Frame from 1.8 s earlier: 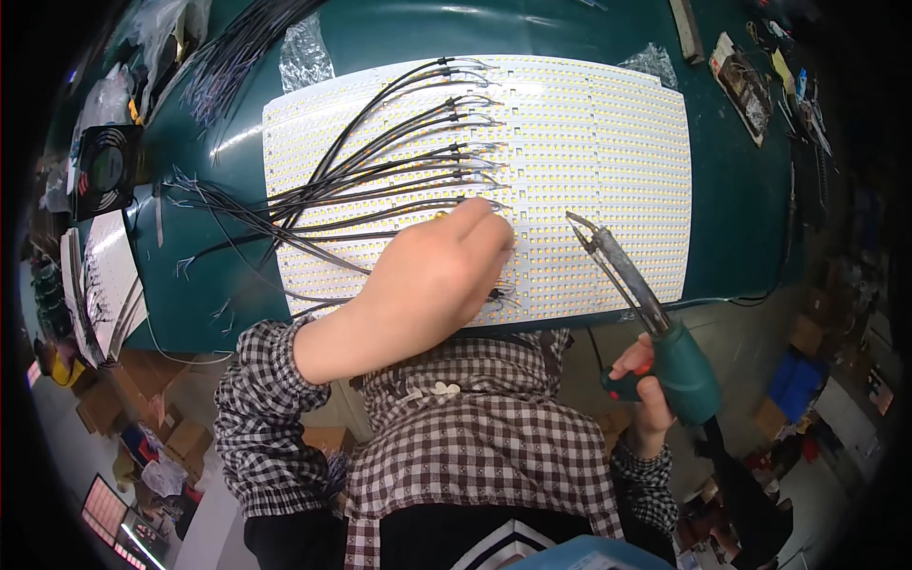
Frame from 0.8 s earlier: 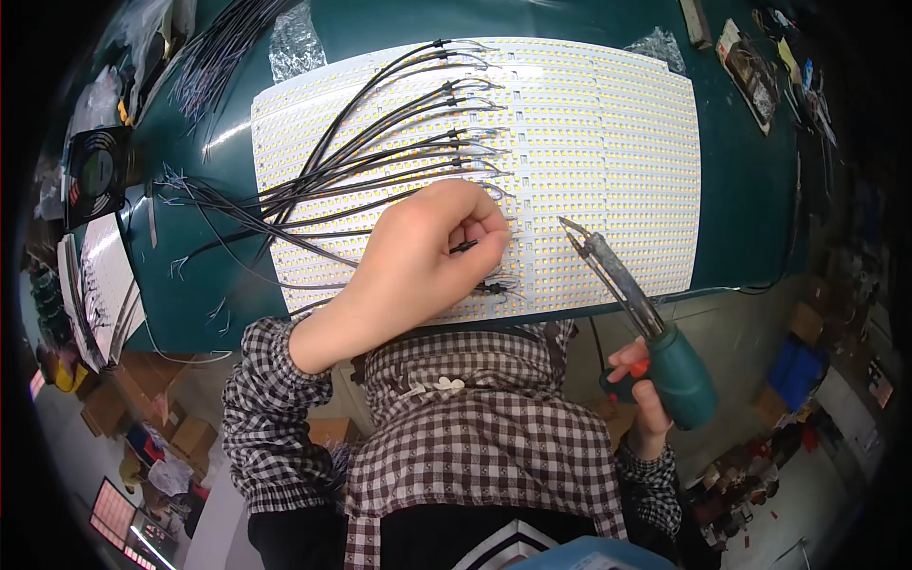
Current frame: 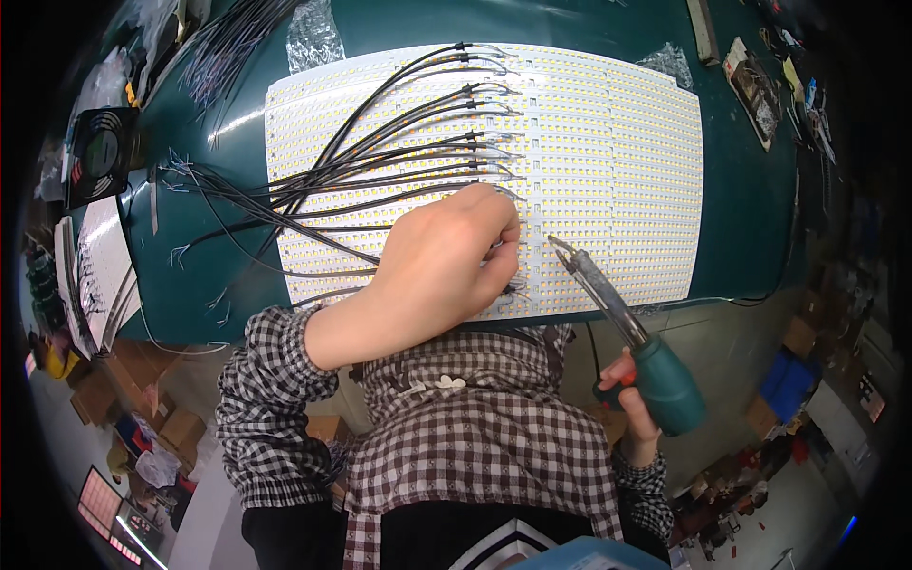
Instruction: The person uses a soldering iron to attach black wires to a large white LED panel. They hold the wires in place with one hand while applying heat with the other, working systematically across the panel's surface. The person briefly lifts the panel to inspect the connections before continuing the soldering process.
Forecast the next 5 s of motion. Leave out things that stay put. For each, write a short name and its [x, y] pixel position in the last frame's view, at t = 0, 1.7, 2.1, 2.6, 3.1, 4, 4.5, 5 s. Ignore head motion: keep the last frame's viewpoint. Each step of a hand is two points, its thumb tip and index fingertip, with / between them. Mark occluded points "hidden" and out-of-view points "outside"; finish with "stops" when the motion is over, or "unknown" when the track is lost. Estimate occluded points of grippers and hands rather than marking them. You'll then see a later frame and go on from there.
green soldering gun: [644, 346] [640, 349] [660, 343] [668, 343] [671, 344] [665, 350] [642, 359] [630, 355]
black wire: [335, 245] [349, 242] [358, 242] stops
black wire: hidden hidden [331, 272] [339, 258] [341, 251] stops
left hand: [505, 246]/[500, 241] [512, 250]/[508, 240] [479, 296]/[487, 284] [493, 283]/[515, 263] [491, 283]/[508, 262] [522, 268]/[517, 257] [519, 260]/[517, 253] [517, 257]/[513, 249]
right hand: [610, 391]/[614, 365] [601, 393]/[611, 376] [624, 389]/[631, 354] [632, 391]/[642, 342] [636, 391]/[644, 343] [628, 398]/[632, 353] [606, 401]/[618, 378] [596, 395]/[614, 362]

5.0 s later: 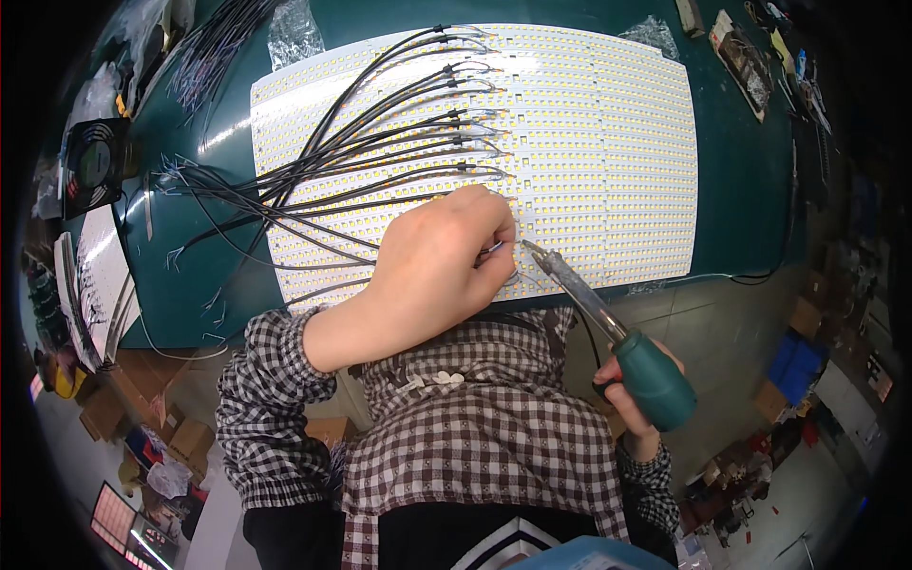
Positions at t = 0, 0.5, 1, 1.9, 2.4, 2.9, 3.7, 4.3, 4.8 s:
green soldering gun: [627, 342] [623, 341] [634, 339] [666, 332] [667, 328] [670, 326] [674, 325] [673, 324] [667, 330]
left hand: [501, 245]/[497, 237] [502, 246]/[499, 239] [504, 246]/[499, 236] [465, 276]/[482, 254] [463, 283]/[476, 264] [487, 285]/[504, 267] [494, 262]/[502, 251] [496, 254]/[491, 244] [499, 254]/[493, 248]
right hand: [594, 386]/[611, 350] [590, 384]/[608, 347] [599, 385]/[609, 367] [631, 378]/[640, 329] [638, 375]/[641, 319] [641, 375]/[643, 317] [644, 374]/[644, 316] [647, 374]/[645, 318] [639, 378]/[639, 327]

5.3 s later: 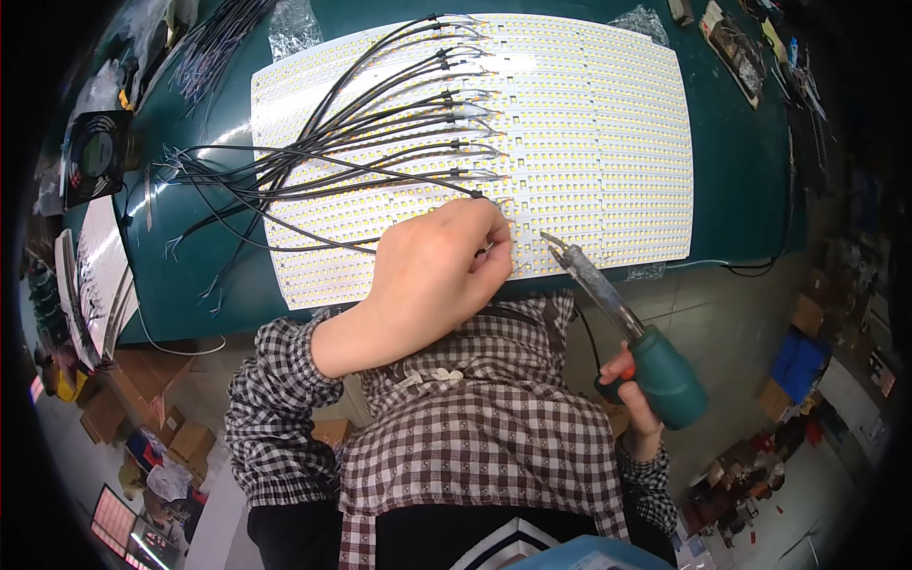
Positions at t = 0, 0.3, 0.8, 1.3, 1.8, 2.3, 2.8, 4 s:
green soldering gun: [644, 339] [631, 340] [623, 337] [621, 337] [634, 335] [655, 323] [660, 329] [638, 346]
black wire: [329, 245] [330, 246] [330, 245] [330, 245] [330, 242] [341, 229] stops
left hand: [500, 246]/[493, 244] [501, 247]/[491, 244] [500, 245]/[494, 242] [500, 244]/[494, 242] [500, 243]/[493, 241] [488, 288]/[494, 268] [495, 258]/[492, 251] [497, 256]/[495, 255]
right hand: [608, 386]/[614, 359] [595, 386]/[606, 364] [592, 380]/[604, 357] [590, 380]/[604, 352] [600, 380]/[606, 353] [620, 373]/[627, 333] [636, 379]/[633, 321] [608, 389]/[609, 365]

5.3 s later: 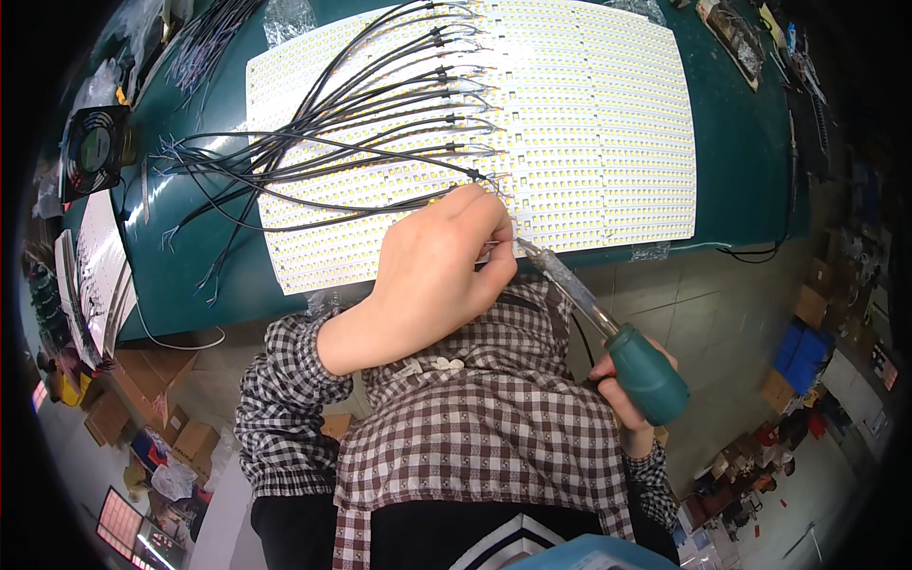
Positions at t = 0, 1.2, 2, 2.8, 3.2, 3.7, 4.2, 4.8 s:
green soldering gun: [620, 336] [732, 239] [746, 190] [754, 177] [732, 171] [727, 156] [736, 155] [728, 149]
white LED panel with black wires: [483, 125] [483, 125] [483, 125] [448, 170] [440, 180] [350, 210] [369, 193] [347, 203]
right hand: [587, 381]/[602, 357] [733, 285]/[704, 243] [758, 224]/[723, 194] [763, 211]/[728, 180] [741, 209]/[706, 178] [739, 200]/[698, 162] [746, 183]/[706, 149] [738, 182]/[697, 147]

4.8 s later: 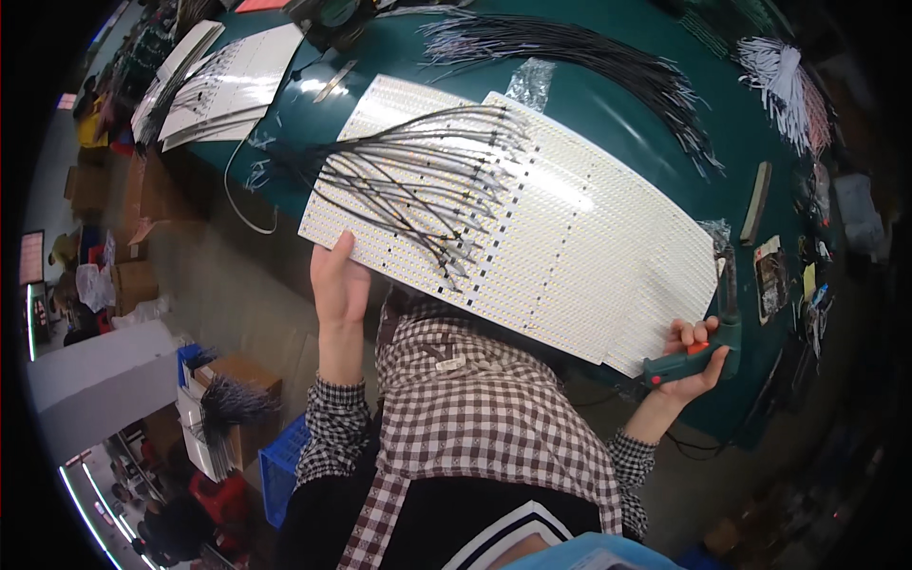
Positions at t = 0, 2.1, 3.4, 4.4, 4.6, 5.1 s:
green soldering gun: [728, 328] [735, 352] [735, 402] [772, 326] [762, 317] [756, 319]
white LED panel with black wires: [465, 218] [230, 101] stops
small bunch of black wires: hidden hidden [712, 108] [592, 252] stops
left hand: [347, 233]/[339, 202] [218, 108]/[217, 90] [643, 105]/[683, 106] [607, 218]/[616, 202] [608, 218]/[610, 202] [597, 206]/[604, 195]
right hand: [725, 350]/[710, 319] [737, 368]/[725, 346] [727, 425]/[720, 393] [762, 354]/[752, 322] [752, 348]/[742, 317] [747, 347]/[735, 317]

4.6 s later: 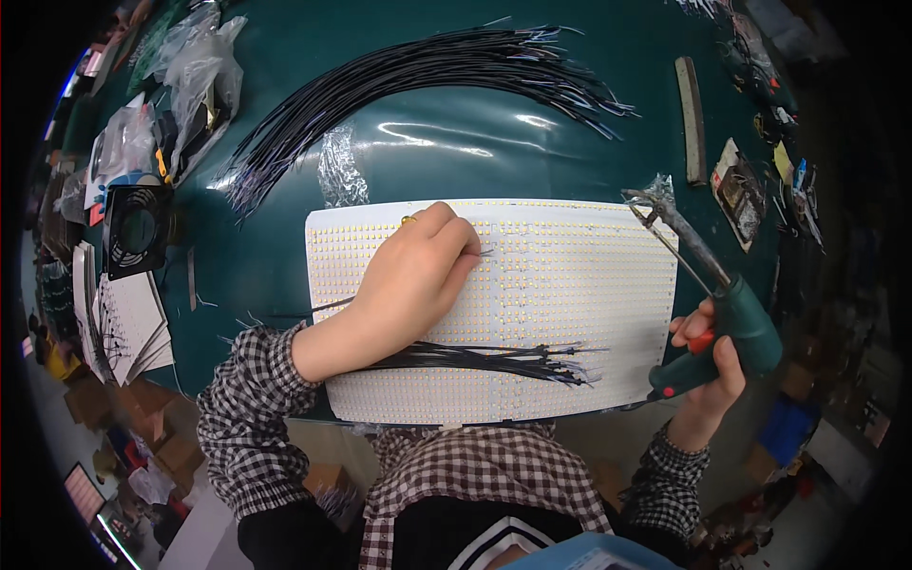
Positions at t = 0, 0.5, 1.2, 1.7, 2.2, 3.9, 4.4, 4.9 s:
green soldering gun: [732, 294] [725, 296] [707, 315] [682, 329] [645, 345] [634, 343] [632, 343] [644, 344]
black wire: [346, 301] [332, 302] [359, 260] [369, 259] [372, 259] stops
left hand: [472, 267]/[463, 249] [452, 262]/[449, 249] [489, 231]/[481, 225] [498, 242]/[491, 233] [498, 245]/[492, 237] [497, 250]/[492, 241] stops
right hand: [723, 348]/[704, 297] [717, 345]/[696, 297] [692, 370]/[688, 313] [659, 388]/[655, 335] [605, 396]/[618, 357] [595, 391]/[606, 366] [594, 391]/[605, 364] [604, 392]/[620, 354]

